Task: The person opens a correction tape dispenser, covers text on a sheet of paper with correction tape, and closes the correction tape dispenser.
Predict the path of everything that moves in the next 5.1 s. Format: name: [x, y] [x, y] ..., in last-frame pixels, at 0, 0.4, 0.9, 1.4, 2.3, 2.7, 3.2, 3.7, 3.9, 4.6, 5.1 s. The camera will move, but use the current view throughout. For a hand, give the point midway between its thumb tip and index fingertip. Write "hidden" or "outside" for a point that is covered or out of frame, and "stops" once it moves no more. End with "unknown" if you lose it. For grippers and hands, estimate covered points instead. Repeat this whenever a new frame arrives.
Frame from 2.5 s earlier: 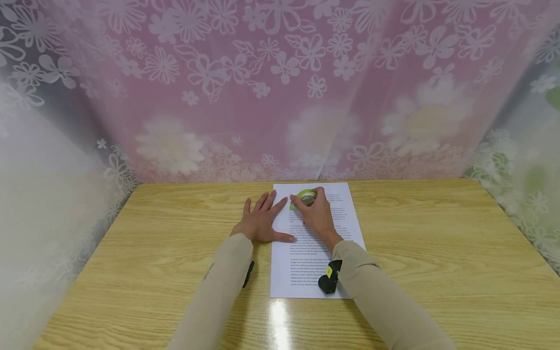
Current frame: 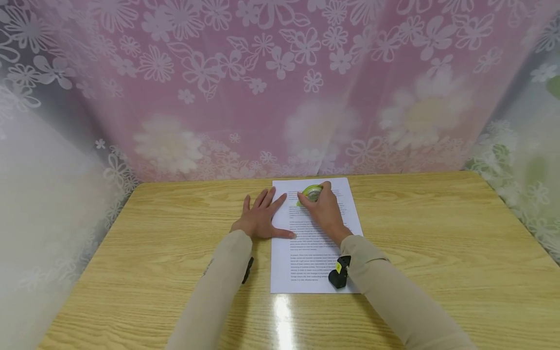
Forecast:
green correction tape dispenser: [312, 193] [313, 194] [317, 193] [320, 193] [327, 194] [332, 193] [336, 193] [339, 193] [340, 193] [346, 194] [349, 194]
right hand: [313, 191] [315, 191] [319, 192] [322, 191] [329, 192] [333, 191] [337, 191] [341, 191] [343, 191] [347, 192] [350, 192]

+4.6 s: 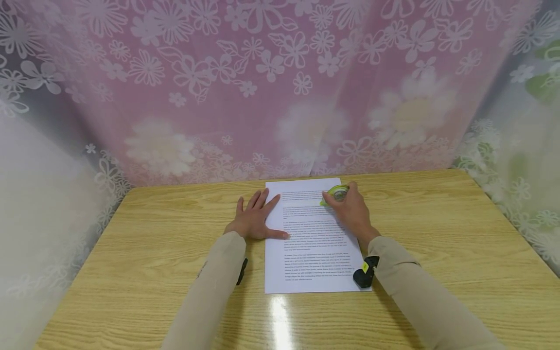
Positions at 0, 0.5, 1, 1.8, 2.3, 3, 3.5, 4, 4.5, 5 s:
green correction tape dispenser: [338, 193] [341, 193] [344, 193] [349, 193] [352, 193] [354, 193] [356, 194] [356, 192] [323, 191] [301, 197]
right hand: [339, 191] [342, 192] [346, 192] [349, 191] [352, 191] [355, 191] [357, 190] [358, 186] [322, 185] [301, 193]

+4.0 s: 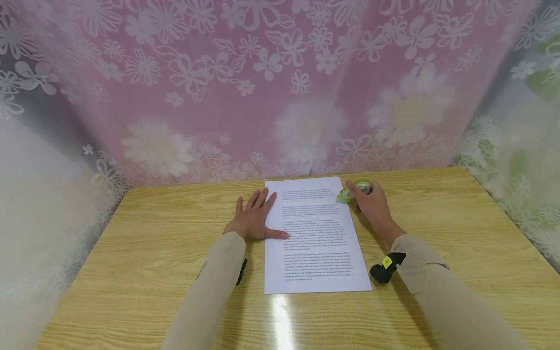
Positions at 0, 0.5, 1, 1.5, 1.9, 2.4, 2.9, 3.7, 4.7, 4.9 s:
green correction tape dispenser: [356, 191] [323, 190] [301, 196] [300, 196] [300, 196] [298, 196] [298, 196] [299, 195] [305, 195] [305, 195]
right hand: [358, 185] [322, 184] [300, 193] [300, 192] [300, 192] [299, 192] [299, 193] [300, 192] [306, 193] [307, 192]

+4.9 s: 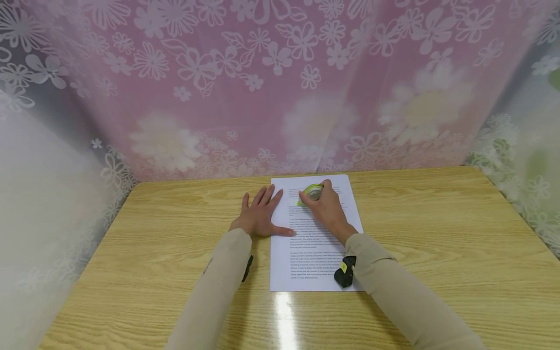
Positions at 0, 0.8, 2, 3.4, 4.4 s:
green correction tape dispenser: [312, 193] [320, 193] [330, 193] [339, 193] [346, 193]
right hand: [314, 190] [320, 191] [330, 191] [340, 190] [346, 190]

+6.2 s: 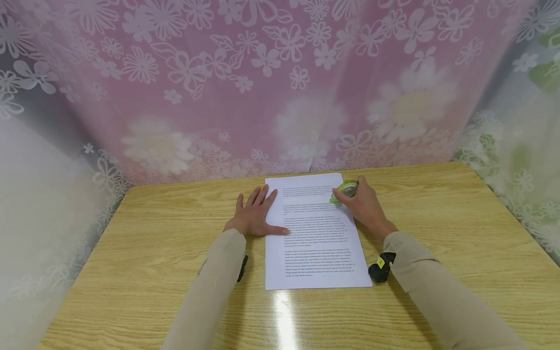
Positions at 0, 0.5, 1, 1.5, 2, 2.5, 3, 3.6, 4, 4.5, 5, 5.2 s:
green correction tape dispenser: [347, 190] [351, 189] [354, 189] [356, 190] [362, 188] [316, 190] [300, 193] [299, 194] [299, 194] [298, 194] [300, 194] [303, 194]
right hand: [348, 187] [351, 187] [354, 188] [358, 187] [363, 181] [316, 186] [300, 190] [299, 191] [299, 191] [298, 192] [301, 192] [303, 192]

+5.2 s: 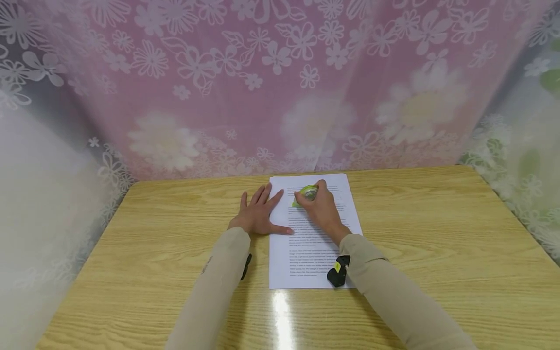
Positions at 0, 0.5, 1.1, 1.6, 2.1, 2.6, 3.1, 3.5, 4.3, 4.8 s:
green correction tape dispenser: [308, 193] [311, 193] [316, 193] [321, 193] [325, 194] [328, 193] [333, 194] [335, 193] [340, 193] [344, 194]
right hand: [309, 192] [312, 192] [318, 191] [321, 192] [325, 192] [329, 192] [333, 192] [335, 191] [341, 191] [344, 190]

